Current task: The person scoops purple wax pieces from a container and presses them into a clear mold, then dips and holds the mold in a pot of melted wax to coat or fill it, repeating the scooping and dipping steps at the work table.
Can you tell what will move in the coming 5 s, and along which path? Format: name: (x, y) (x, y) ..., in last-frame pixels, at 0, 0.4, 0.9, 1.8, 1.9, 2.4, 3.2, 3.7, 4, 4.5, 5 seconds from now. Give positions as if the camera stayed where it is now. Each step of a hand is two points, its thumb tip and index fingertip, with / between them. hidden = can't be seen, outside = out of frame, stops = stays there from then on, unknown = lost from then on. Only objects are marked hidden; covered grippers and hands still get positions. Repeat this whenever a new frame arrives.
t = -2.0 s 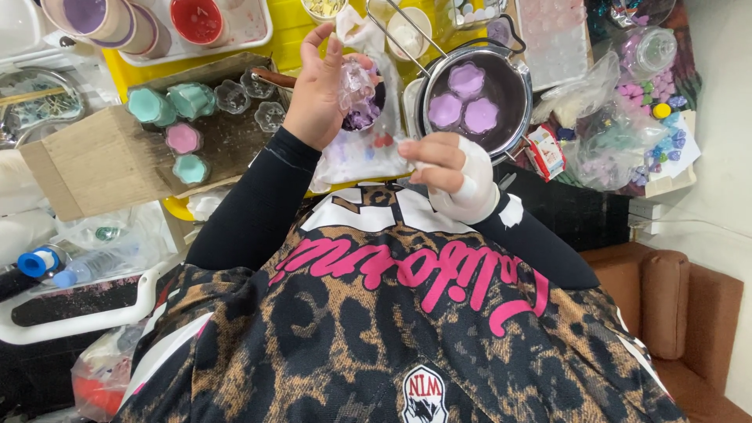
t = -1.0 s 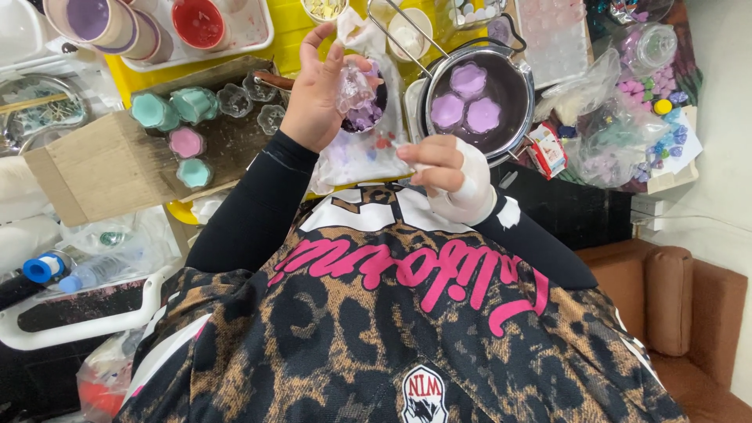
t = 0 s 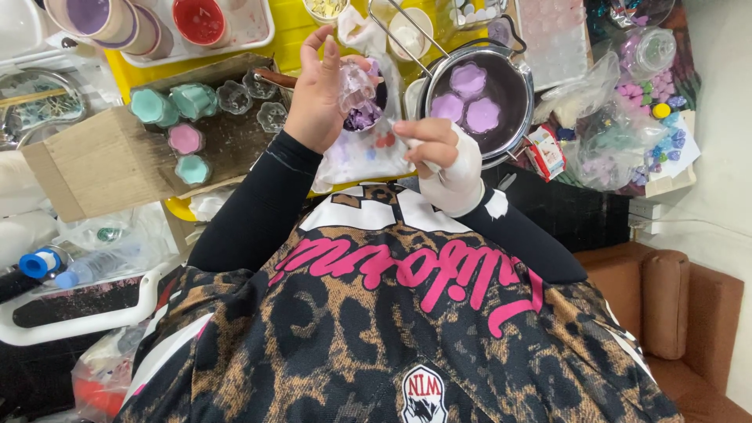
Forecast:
small white-handled metal scraper: (402, 134) (399, 140) (390, 158) (388, 129) (384, 127) (388, 138) (390, 125) (389, 134) (379, 140) (377, 134) (391, 145)
left hand: (326, 46)/(335, 29) (333, 44)/(338, 38) (325, 36)/(339, 42) (348, 49)/(352, 44) (347, 45)/(352, 41) (349, 38)/(349, 26) (341, 43)/(355, 32) (345, 41)/(356, 39) (345, 44)/(355, 40) (345, 44)/(354, 42) (337, 45)/(353, 41)
right hand: (414, 150)/(418, 153) (416, 158)/(414, 163) (408, 194)/(406, 187) (394, 154)/(395, 153) (395, 156)/(392, 154) (402, 171)/(399, 170) (407, 153)/(401, 150) (395, 165)/(399, 161) (394, 187)/(386, 176) (387, 176)/(383, 169) (407, 185)/(403, 179)

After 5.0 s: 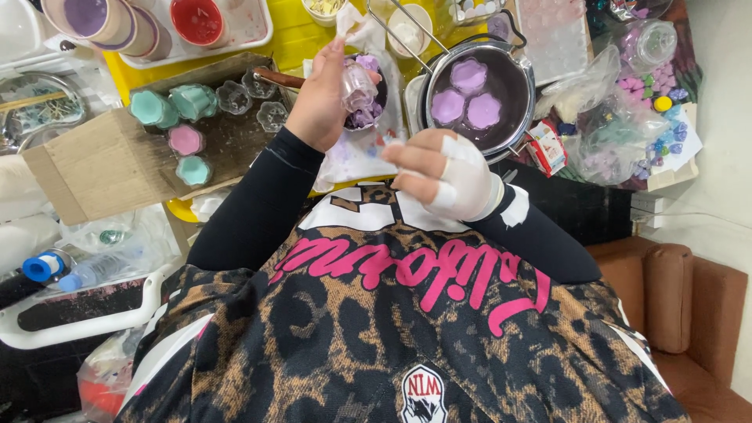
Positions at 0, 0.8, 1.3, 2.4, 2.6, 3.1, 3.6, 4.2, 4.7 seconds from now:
clear flower-shaped plastic mold: (357, 87) (348, 85) (342, 82) (343, 89) (343, 92) stops
small white-handled metal scraper: (389, 143) (405, 136) (399, 132) (393, 128) (395, 153) (388, 151) (385, 149) (404, 146) (401, 141)
left hand: (333, 44)/(349, 40) (313, 45)/(337, 28) (304, 47)/(332, 26) (311, 51)/(334, 32) (312, 53)/(333, 35) (309, 53)/(332, 35) (304, 53)/(329, 34) stops
right hand: (405, 183)/(401, 177) (415, 150)/(426, 154) (410, 144)/(416, 147) (406, 145)/(409, 149) (415, 167)/(415, 177) (407, 173)/(406, 176) (407, 169)/(405, 173) (418, 160)/(427, 163) (412, 155)/(422, 159)

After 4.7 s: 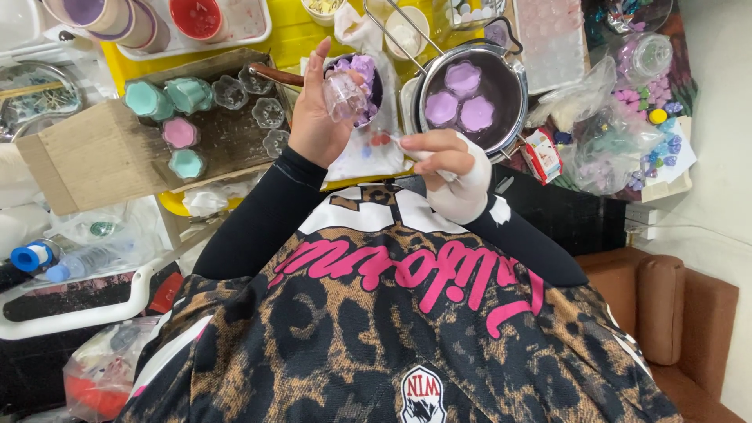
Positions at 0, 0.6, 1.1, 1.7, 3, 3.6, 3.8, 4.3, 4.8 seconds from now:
clear flower-shaped plastic mold: (343, 98) (351, 102) (354, 109) (356, 110) (356, 112) (352, 110) (356, 106) (359, 102) (360, 98)
small white-handled metal scraper: (407, 147) (380, 142) (394, 147) (386, 153) (386, 152) (394, 161) (390, 144) (381, 134) (385, 152)
left hand: (310, 61)/(332, 40) (323, 60)/(336, 49) (330, 64)/(341, 57) (335, 63)/(343, 61) (344, 74)/(335, 63) (328, 70)/(336, 61) (343, 76)/(333, 59) (349, 69)/(346, 62) (350, 70)/(341, 57)
right hand: (417, 161)/(427, 165) (395, 165)/(394, 169) (411, 168)/(413, 171) (403, 188)/(401, 180) (403, 179)/(401, 178) (413, 177)/(411, 183) (410, 165)/(404, 168) (386, 162)/(387, 158) (393, 182)/(394, 181)

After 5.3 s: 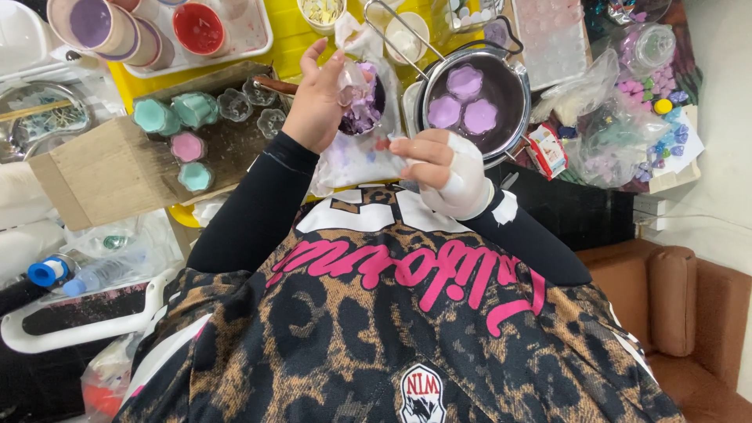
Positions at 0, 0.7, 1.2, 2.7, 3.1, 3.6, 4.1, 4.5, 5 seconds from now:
clear flower-shaped plastic mold: (351, 83) (351, 91) (353, 91) (348, 93) (342, 93) (343, 98) (345, 99) (343, 96) (350, 90)
small white-handled metal scraper: (396, 145) (388, 140) (397, 129) (396, 142) (395, 144) (390, 143) (388, 144) (401, 148) (394, 135)
left hand: (335, 53)/(330, 41) (331, 66)/(332, 50) (334, 63)/(335, 46) (330, 70)/(328, 51) (319, 69)/(325, 52) (323, 73)/(327, 53) (325, 75)/(328, 56) (321, 71)/(326, 50) (335, 61)/(337, 48)
right hand: (412, 164)/(410, 170) (403, 156)/(403, 160) (409, 147)/(410, 147) (412, 158)/(410, 160) (408, 156)/(414, 160) (406, 158)/(406, 162) (405, 163)/(404, 166) (418, 162)/(419, 167) (414, 153)/(409, 154)

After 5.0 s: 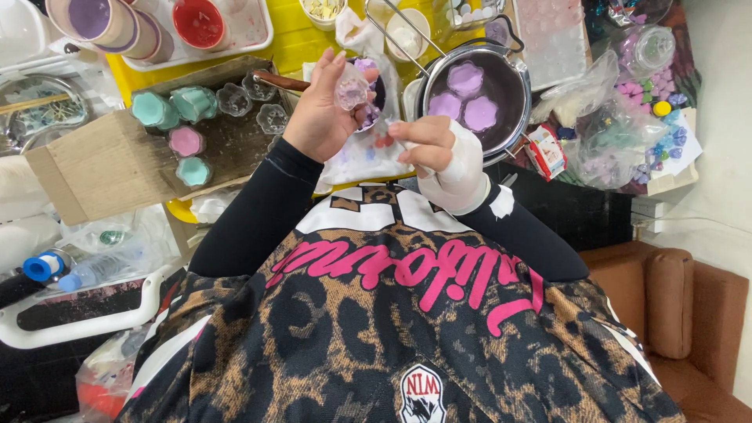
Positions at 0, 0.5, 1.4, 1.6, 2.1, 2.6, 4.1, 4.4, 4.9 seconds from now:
small white-handled metal scraper: (396, 134) (382, 126) (395, 137) (391, 123) (405, 132) (409, 120) (395, 128) (410, 137) (397, 133)
left hand: (337, 58)/(338, 45) (353, 69)/(342, 49) (359, 56)/(338, 30) (358, 60)/(343, 38) (348, 59)/(342, 34) (342, 56)/(341, 29) (329, 61)/(330, 35) (326, 62)/(324, 34) (318, 63)/(326, 35)
right hand: (416, 152)/(411, 154) (397, 151)/(388, 150) (408, 161)/(407, 163) (405, 145)/(402, 143) (419, 146)/(421, 150) (414, 131)/(423, 137) (401, 138)/(405, 144) (416, 148)/(427, 151) (407, 145)/(413, 148)

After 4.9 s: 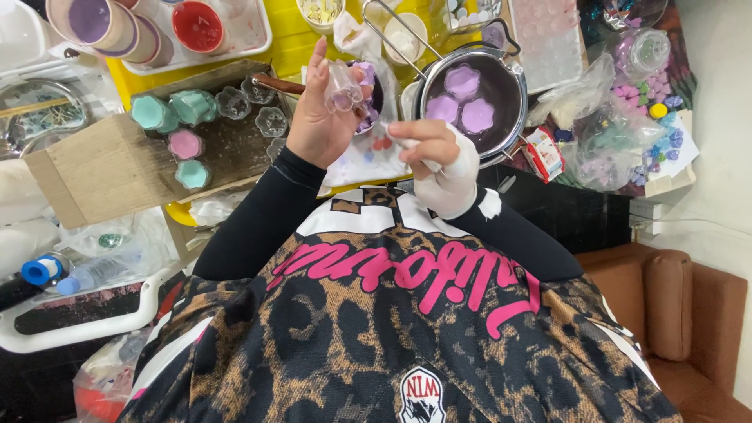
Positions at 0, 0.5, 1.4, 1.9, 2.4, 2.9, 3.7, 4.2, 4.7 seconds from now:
clear flower-shaped plastic mold: (342, 87) (345, 91) (349, 90) (345, 89) (351, 84) (347, 75) (347, 66) stops
small white-handled metal scraper: (398, 136) (395, 132) (405, 139) (412, 148) (394, 126) (414, 136) (380, 148) stops
left hand: (319, 66)/(326, 38) (322, 65)/(336, 42) (327, 69)/(333, 40) (325, 68)/(325, 39) (333, 65)/(327, 35) (329, 53)/(323, 26) (323, 53)/(309, 23) (319, 55)/(309, 24) (316, 56)/(307, 29)
right hand: (408, 148)/(414, 151) (408, 143)/(409, 150) (416, 151)/(422, 157) (419, 160)/(430, 162) (405, 140)/(405, 144) (424, 151)/(428, 154) (400, 199)/(394, 189) (400, 189)/(396, 185) (399, 191)/(394, 185)

